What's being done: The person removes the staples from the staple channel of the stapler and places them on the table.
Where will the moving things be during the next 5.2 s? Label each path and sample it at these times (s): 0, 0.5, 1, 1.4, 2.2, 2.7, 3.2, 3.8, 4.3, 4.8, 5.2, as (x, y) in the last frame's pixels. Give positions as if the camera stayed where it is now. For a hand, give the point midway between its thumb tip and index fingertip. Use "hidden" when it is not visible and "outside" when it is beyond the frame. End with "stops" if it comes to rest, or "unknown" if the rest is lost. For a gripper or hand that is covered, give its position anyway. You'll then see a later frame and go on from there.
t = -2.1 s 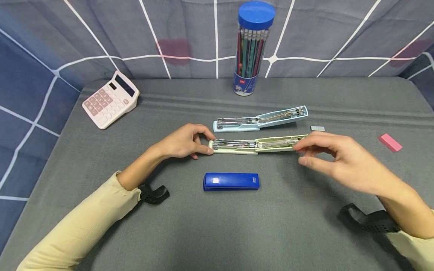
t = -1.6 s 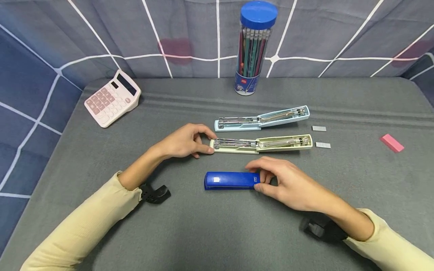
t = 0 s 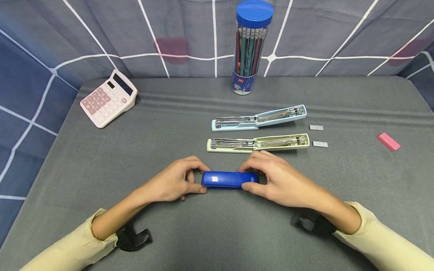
dark blue stapler: (229, 179) (228, 180) (227, 179) (227, 178) (233, 180) (243, 181) (255, 183) (255, 183) (242, 186) stops
right hand: (238, 182) (219, 184) (218, 184) (221, 185) (240, 184) (261, 185) (284, 184) (284, 186) (243, 185) (222, 192) (221, 193)

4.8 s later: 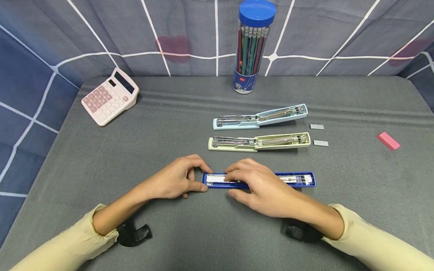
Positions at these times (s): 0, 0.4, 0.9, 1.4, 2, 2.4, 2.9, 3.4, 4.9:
silver strip of staples: (216, 178) (216, 178) (216, 178) (216, 178) (216, 178) (214, 177) (215, 178) (216, 179) (228, 175)
right hand: (224, 190) (223, 191) (224, 186) (223, 190) (223, 188) (218, 189) (213, 185) (212, 185) (223, 177)

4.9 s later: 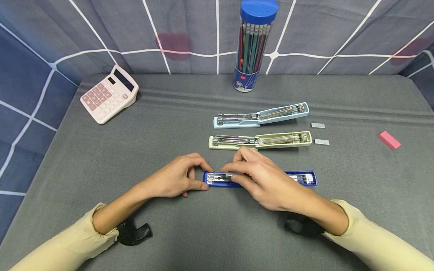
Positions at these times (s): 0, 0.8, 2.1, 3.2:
silver strip of staples: (229, 174) (303, 161) (324, 159) (323, 160)
right hand: (224, 177) (298, 167) (320, 161) (321, 162)

